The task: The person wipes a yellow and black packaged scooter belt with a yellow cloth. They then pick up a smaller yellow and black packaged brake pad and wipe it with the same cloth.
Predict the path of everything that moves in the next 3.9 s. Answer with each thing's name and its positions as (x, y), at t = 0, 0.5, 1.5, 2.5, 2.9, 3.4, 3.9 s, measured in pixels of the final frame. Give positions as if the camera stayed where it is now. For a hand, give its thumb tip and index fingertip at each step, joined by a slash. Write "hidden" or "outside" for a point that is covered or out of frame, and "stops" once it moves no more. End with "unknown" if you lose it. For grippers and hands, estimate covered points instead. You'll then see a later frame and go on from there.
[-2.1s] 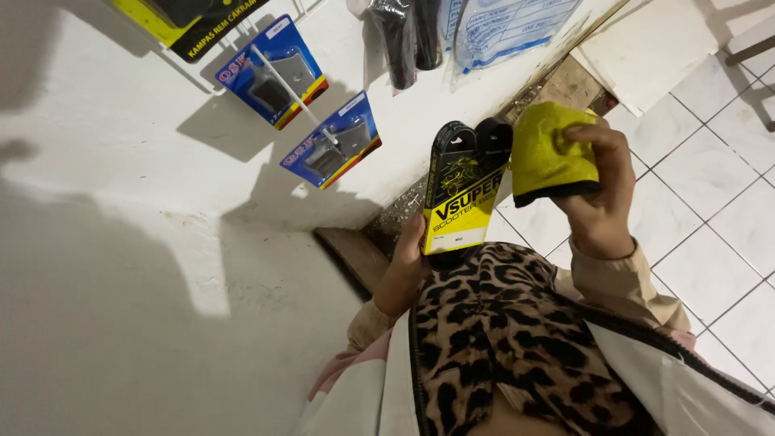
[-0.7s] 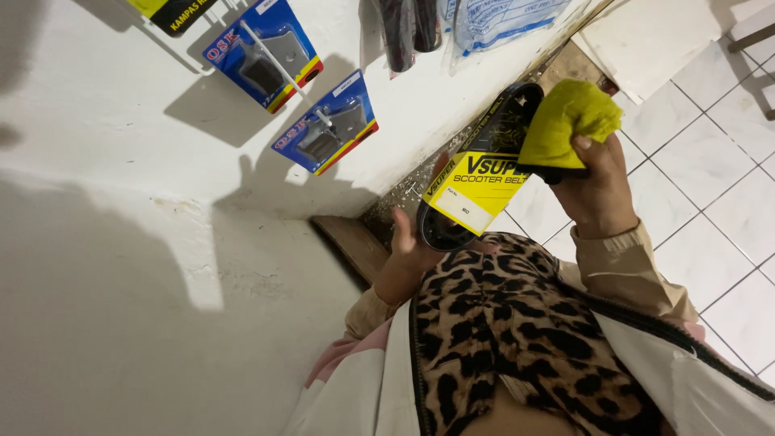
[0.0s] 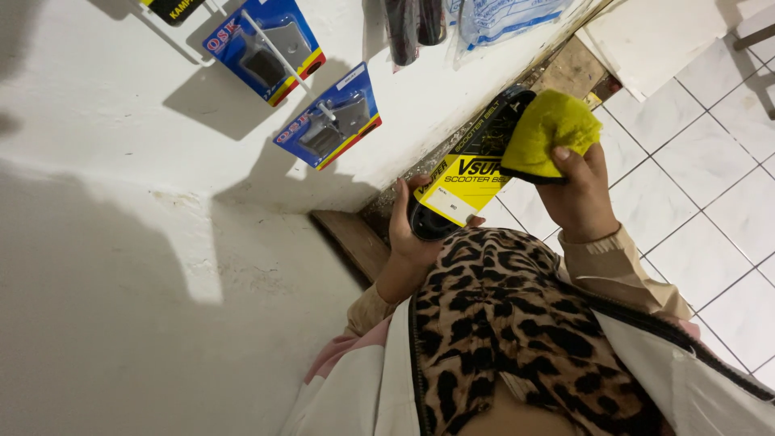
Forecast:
yellow and black packaged scooter belt: (475, 167) (477, 163) (465, 145) (466, 151) (450, 142) (448, 140) (443, 135)
yellow cloth with black trim: (549, 137) (581, 150) (500, 176) (561, 134) (519, 171) (502, 189) (497, 186)
left hand: (403, 185)/(431, 178) (414, 203)/(439, 173) (448, 229)/(422, 165) (421, 221)/(422, 172) (397, 201)/(414, 171) (394, 196)/(407, 171) (396, 192)/(413, 168)
right hand: (558, 156)/(555, 118) (598, 166)/(586, 115) (486, 203)/(504, 146) (532, 155)/(579, 110) (495, 195)/(530, 144) (490, 212)/(511, 164) (485, 211)/(506, 156)

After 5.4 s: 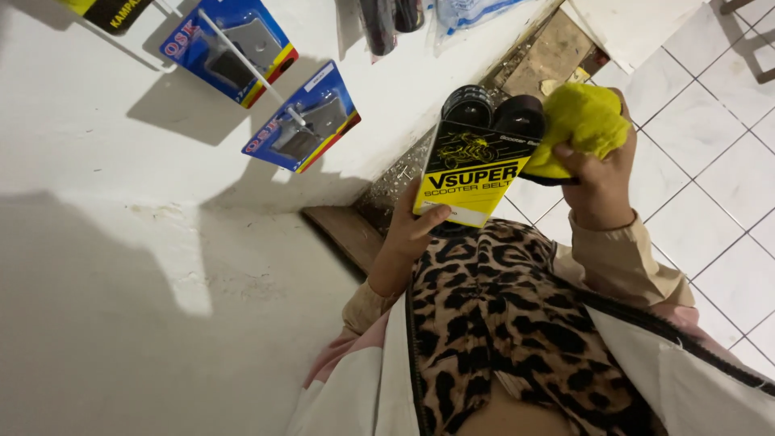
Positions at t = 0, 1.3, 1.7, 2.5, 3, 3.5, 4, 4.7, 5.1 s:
yellow and black packaged scooter belt: (473, 167) (465, 212) (466, 207) (470, 204) (472, 210) (480, 228) (483, 233) (470, 216) (464, 209)
yellow cloth with black trim: (579, 130) (577, 176) (579, 169) (585, 163) (589, 157) (575, 164) (558, 173) (584, 161) (579, 174)
left hand: (443, 214)/(437, 182) (414, 229)/(430, 195) (416, 219)/(426, 188) (419, 216)/(428, 183) (422, 219)/(436, 188) (432, 228)/(450, 199) (436, 230)/(454, 204) (420, 217)/(433, 190) (411, 215)/(425, 186)
right hand: (547, 148)/(582, 100) (581, 198)/(573, 169) (587, 190)/(575, 174) (579, 179)/(582, 141) (582, 172)/(587, 136) (583, 186)/(572, 144) (585, 189)/(553, 158) (626, 195)/(583, 146) (609, 192)/(573, 160)

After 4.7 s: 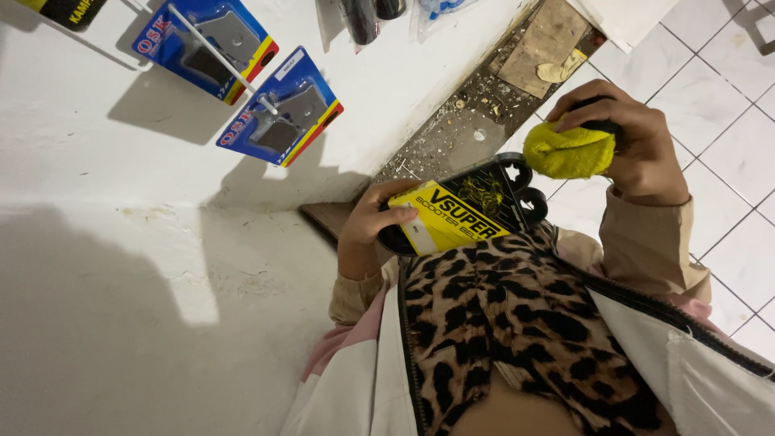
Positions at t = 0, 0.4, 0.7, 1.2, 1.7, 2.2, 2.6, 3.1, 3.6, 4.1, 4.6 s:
yellow and black packaged scooter belt: (461, 211) (454, 204) (455, 206) (454, 211) (454, 214) (460, 232) (465, 237) (437, 135) (438, 123) (452, 129) (445, 122)
yellow cloth with black trim: (569, 149) (564, 162) (566, 159) (565, 155) (556, 144) (538, 160) (517, 167) (553, 110) (491, 165) (515, 129) (472, 176)
left hand: (411, 215)/(423, 187) (402, 213)/(415, 183) (403, 214)/(415, 187) (402, 218)/(418, 187) (401, 219)/(418, 192) (408, 229)/(429, 203) (416, 231)/(437, 208) (418, 192)/(413, 154) (444, 207)/(413, 154) (451, 219)/(435, 153) (444, 210)/(416, 148)
right hand: (613, 181)/(566, 134) (596, 179)/(557, 148) (597, 177)/(560, 142) (599, 177)/(559, 136) (555, 162)/(548, 122) (550, 178)/(526, 141) (523, 183)/(506, 151) (522, 121)/(582, 69) (483, 186)/(488, 133) (499, 160)/(547, 109) (475, 190)/(472, 163)

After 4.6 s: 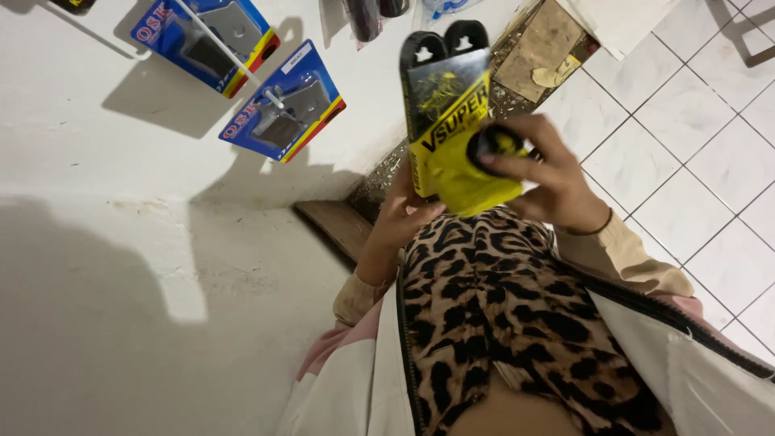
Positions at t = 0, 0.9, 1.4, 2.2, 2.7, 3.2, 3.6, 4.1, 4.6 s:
yellow and black packaged scooter belt: (449, 116) (452, 120) (445, 117) (441, 114) (436, 115) (441, 121) (450, 134) (448, 125) (452, 128)
yellow cloth with black trim: (477, 171) (480, 172) (486, 158) (475, 173) (466, 181) (497, 145) (547, 112) (498, 136) (511, 137)
left hand: (445, 205)/(419, 142) (449, 209)/(422, 142) (446, 206)/(416, 143) (437, 206)/(409, 146) (434, 205)/(402, 146) (436, 209)/(406, 149) (438, 216)/(427, 160) (445, 216)/(418, 158) (448, 217)/(419, 153)
right hand: (479, 186)/(478, 158) (478, 198)/(495, 149) (475, 188)/(501, 130) (472, 204)/(487, 152) (471, 210)/(484, 159) (485, 176)/(519, 125) (539, 154)/(587, 88) (480, 171)/(524, 109) (486, 166)/(541, 115)

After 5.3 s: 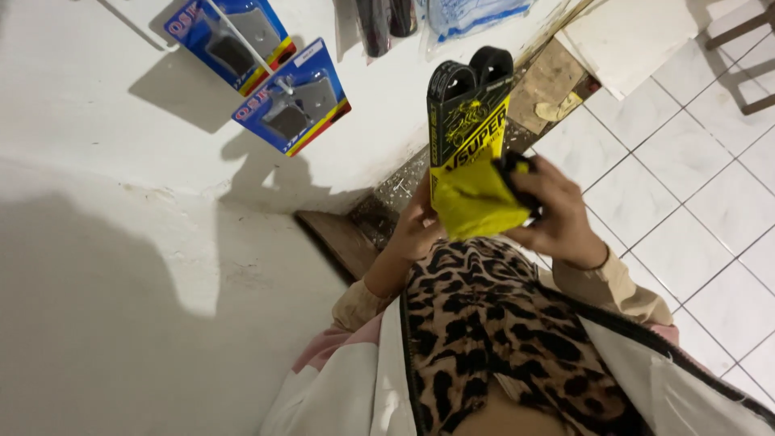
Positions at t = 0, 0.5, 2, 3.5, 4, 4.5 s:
yellow cloth with black trim: (484, 197) (489, 196) (485, 200) (489, 198) (499, 190) (515, 177)
left hand: (455, 218)/(438, 164) (459, 225)/(438, 165) (457, 226)/(422, 163) (455, 220)/(430, 159) (458, 219)/(434, 158) (452, 219)/(435, 166)
right hand: (482, 219)/(499, 176) (479, 223)/(505, 169) (482, 223)/(499, 182) (492, 212)/(503, 197) (499, 207)/(514, 188) (508, 194)/(528, 173)

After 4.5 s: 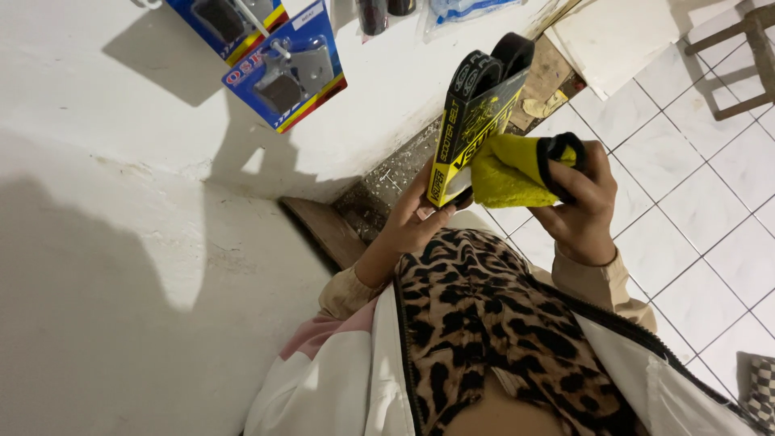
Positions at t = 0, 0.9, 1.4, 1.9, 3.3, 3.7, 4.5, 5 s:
yellow and black packaged scooter belt: (478, 126) (473, 131) (468, 124) (468, 122) (459, 132) (445, 132) (445, 114) (461, 115)
yellow cloth with black trim: (522, 170) (535, 161) (504, 179) (490, 193) (543, 95) (443, 193) (431, 185) (443, 188)
left hand: (452, 210)/(438, 154) (451, 210)/(432, 151) (456, 210)/(435, 147) (449, 211)/(427, 152) (438, 215)/(426, 159) (419, 206)/(401, 158) (403, 209)/(399, 157) (434, 209)/(422, 165)
right hand: (513, 187)/(535, 166) (521, 181)/(544, 166) (501, 196)/(512, 184) (496, 211)/(503, 199) (526, 121)/(572, 78) (445, 220)/(453, 179) (427, 210)/(451, 183) (470, 180)/(453, 149)

